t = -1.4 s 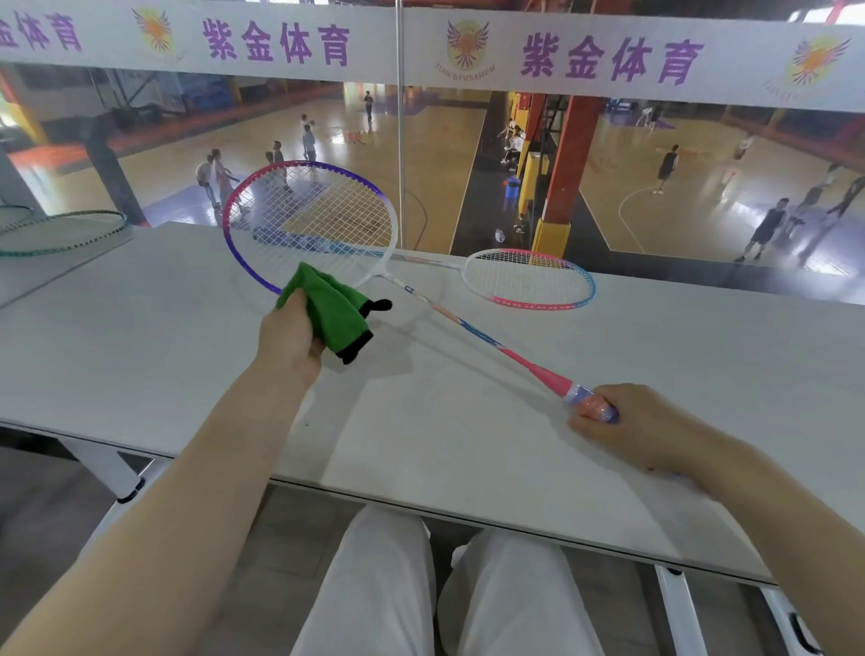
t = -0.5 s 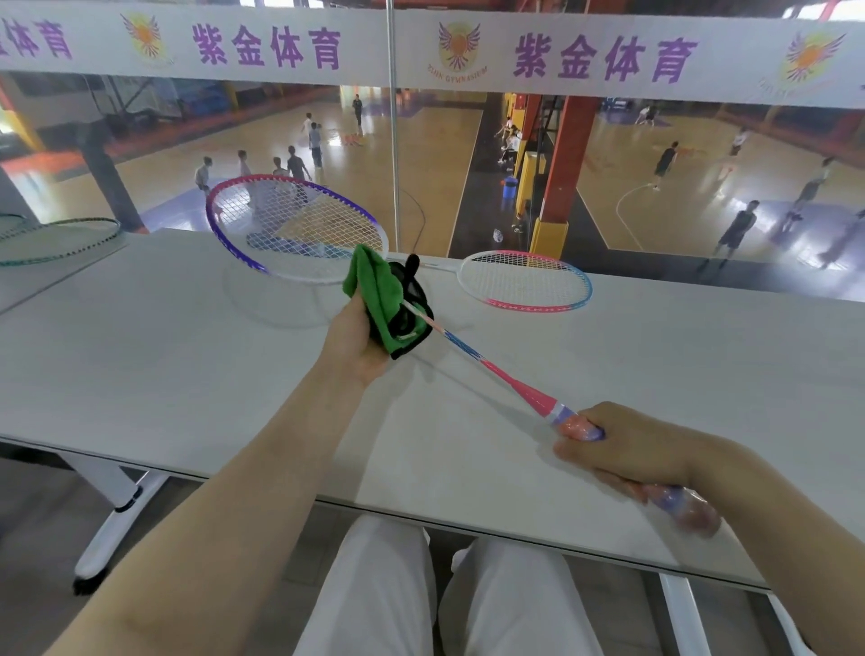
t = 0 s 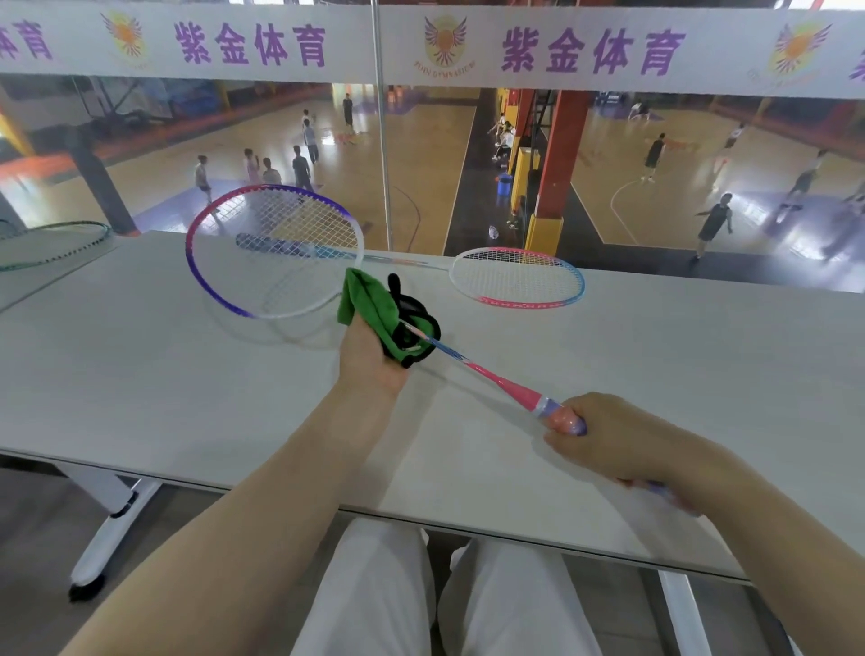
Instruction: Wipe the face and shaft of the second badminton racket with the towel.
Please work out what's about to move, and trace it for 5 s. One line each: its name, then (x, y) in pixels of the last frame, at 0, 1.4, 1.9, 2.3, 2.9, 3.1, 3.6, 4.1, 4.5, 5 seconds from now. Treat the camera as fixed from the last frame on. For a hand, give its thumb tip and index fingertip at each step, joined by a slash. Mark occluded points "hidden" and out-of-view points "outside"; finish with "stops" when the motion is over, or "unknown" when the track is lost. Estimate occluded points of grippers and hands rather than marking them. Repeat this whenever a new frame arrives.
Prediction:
badminton racket with purple, red and white frame: (409, 326) (394, 319) (371, 308) (359, 309) (354, 284) (352, 270) (327, 266) (333, 260) (343, 246) (388, 276)
green towel with black trim: (387, 317) (356, 303) (335, 283) (326, 285) (358, 292) (401, 313) (386, 307) (425, 338) (454, 357) (453, 400)
left hand: (384, 285)/(408, 280) (340, 270)/(356, 276) (317, 256)/(324, 258) (304, 253)/(316, 262) (333, 248)/(343, 304) (377, 277)/(384, 318) (365, 269)/(375, 314) (418, 305)/(443, 319) (449, 317)/(476, 334) (464, 362)/(472, 376)
right hand: (553, 434)/(586, 435) (555, 415)/(582, 420) (522, 441)/(557, 444) (517, 434)/(547, 445) (512, 421)/(544, 459) (498, 413)/(527, 449) (519, 415)/(528, 438) (481, 401)/(496, 432) (471, 396)/(487, 433) (493, 394)/(496, 446)

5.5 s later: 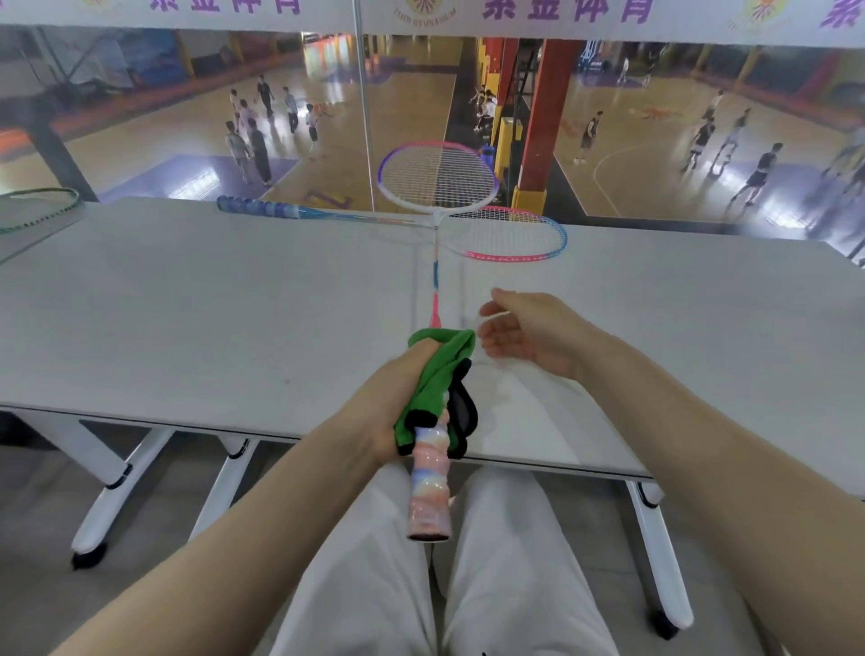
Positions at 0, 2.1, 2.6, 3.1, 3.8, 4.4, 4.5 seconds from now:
badminton racket with purple, red and white frame: (437, 252) (649, 240) (639, 243) (507, 263) (381, 216) (326, 253) (328, 252)
green towel with black trim: (438, 387) (428, 398) (450, 377) (471, 356) (409, 296) (355, 280) (354, 277)
left hand: (469, 344)/(449, 370) (474, 343)/(477, 383) unknown
right hand: (492, 293)/(482, 318) (628, 242)/(622, 246) (611, 251)/(611, 256) (497, 262)/(497, 277) (439, 310)/(436, 377) (467, 388)/(486, 389) (481, 395)/(502, 391)

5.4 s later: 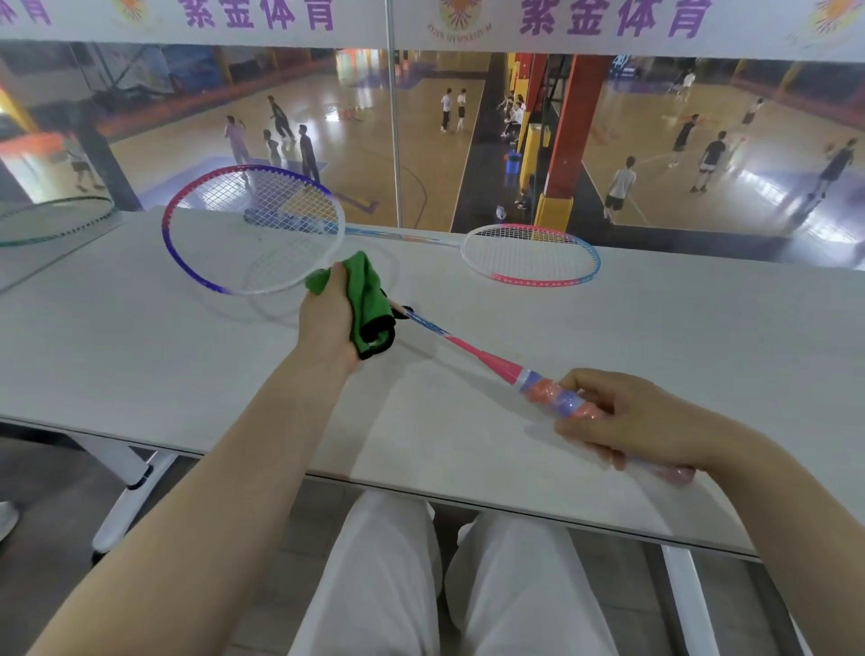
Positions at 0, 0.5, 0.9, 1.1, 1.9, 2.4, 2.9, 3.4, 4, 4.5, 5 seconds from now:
badminton racket with purple, red and white frame: (388, 302) (449, 309) (525, 345) (576, 364) (601, 388) (599, 387) (599, 390) (597, 386) (594, 387) (594, 379) (594, 390)
green towel with black trim: (365, 302) (416, 334) (501, 366) (543, 382) (434, 350) (397, 320) (387, 316) (469, 299) (500, 340) (490, 380) (490, 313)
left hand: (349, 265)/(362, 279) (417, 286)/(428, 304) (497, 327)/(505, 335) (540, 339)/(547, 350) (416, 313)/(453, 307) (373, 289)/(386, 269) (348, 272)/(372, 257) (460, 301)/(482, 274) (483, 340)/(511, 338) (488, 377)/(502, 363) (485, 310)/(486, 298)
right hand: (557, 427)/(559, 416) (633, 418)/(636, 400) (629, 407)/(620, 392) (591, 373)/(586, 373) (618, 390)/(624, 408) (626, 395)/(614, 392) (624, 403)/(614, 399) (520, 347)/(515, 333) (528, 347)/(521, 356) (523, 341)/(515, 354) (481, 386)/(510, 340)

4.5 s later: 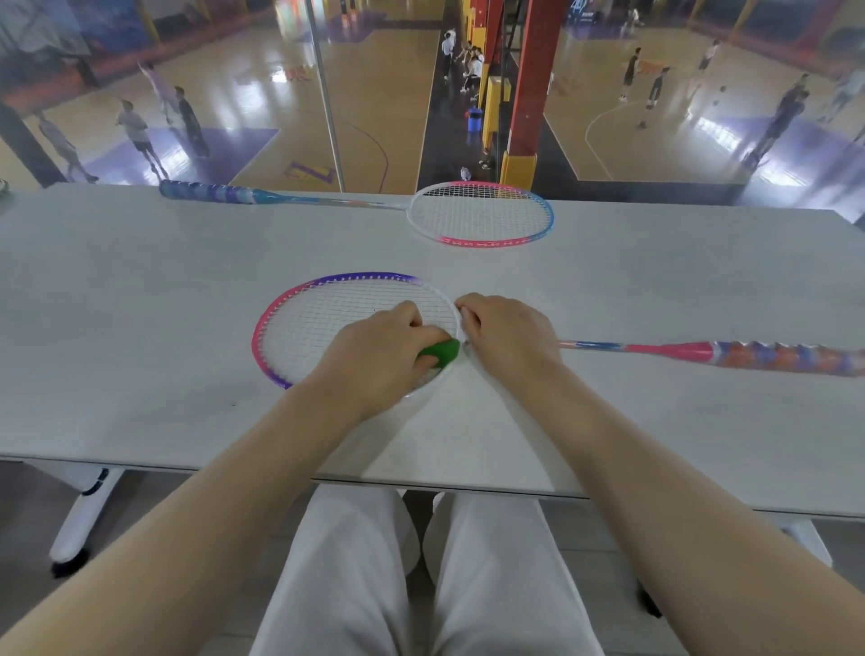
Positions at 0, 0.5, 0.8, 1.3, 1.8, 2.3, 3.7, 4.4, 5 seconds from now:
green towel with black trim: (437, 353) (436, 280) (421, 314) (418, 312) (428, 291) (374, 365) (369, 360) (414, 276) (342, 364)
left hand: (434, 350)/(449, 333) (431, 277)/(431, 264) (429, 309)/(441, 306) (413, 300)/(431, 295) (424, 280)/(438, 276) (378, 358)/(401, 350) (362, 354)/(384, 348) (411, 264)/(418, 263) (346, 359)/(368, 355)
right hand: (472, 308)/(466, 322) (426, 360)/(458, 307) (424, 357)/(455, 301) (422, 358)/(454, 301) (424, 354)/(458, 295) (423, 357)/(459, 308) stops

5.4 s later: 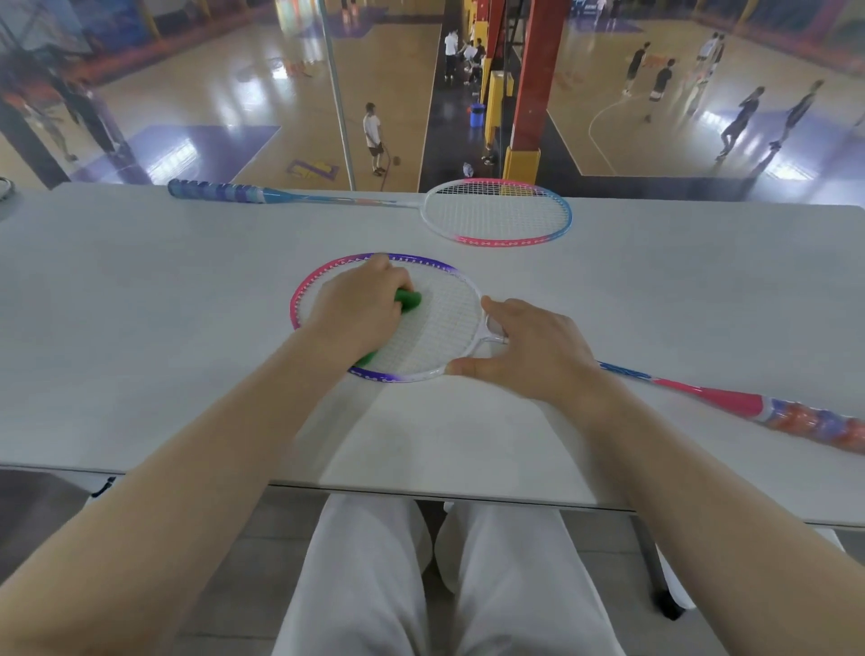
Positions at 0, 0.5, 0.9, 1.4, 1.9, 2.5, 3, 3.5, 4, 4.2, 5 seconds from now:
green towel with black trim: (400, 303) (413, 283) (366, 355) (374, 316) (402, 274) (337, 369) (385, 280) (357, 303) (326, 352) (349, 304) (326, 336)
left hand: (398, 293)/(409, 287) (418, 272)/(427, 264) (369, 348)/(395, 339) (376, 307)/(392, 300) (410, 263)/(418, 257) (346, 360)/(370, 350) (387, 271)/(391, 262) (375, 296)/(385, 286) (328, 342)/(348, 332) (353, 288)/(366, 283) (337, 328)/(357, 319)

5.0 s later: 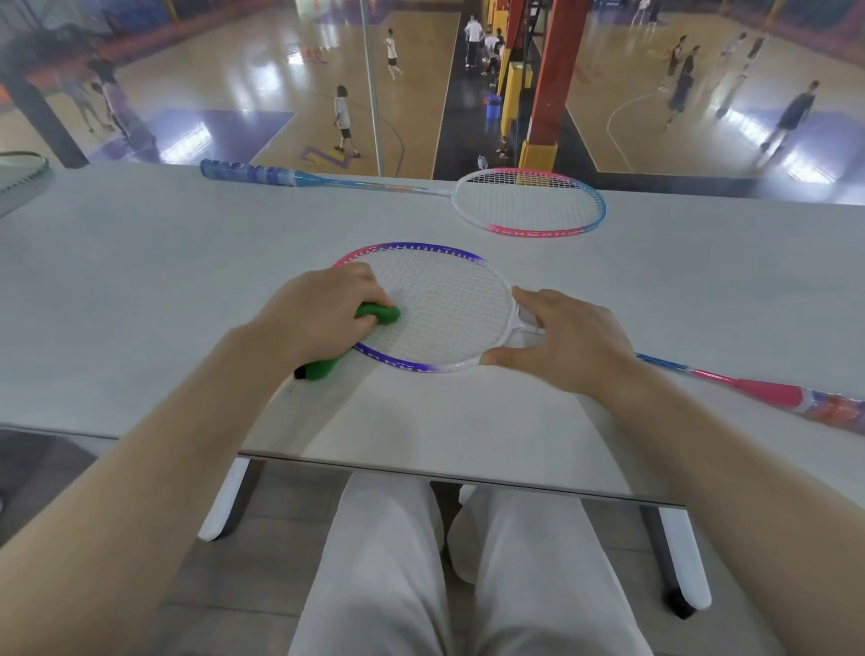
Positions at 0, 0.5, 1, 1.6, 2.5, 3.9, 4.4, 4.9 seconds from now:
green towel with black trim: (364, 319) (357, 286) (405, 250) (338, 333) (371, 260) (377, 253) (305, 314) (321, 285)
left hand: (375, 312)/(394, 304) (363, 273)/(375, 268) (409, 237)/(415, 233) (351, 324)/(373, 316) (386, 249)/(397, 244) (382, 239)/(392, 236) (321, 308)/(343, 300) (330, 270)/(348, 266)

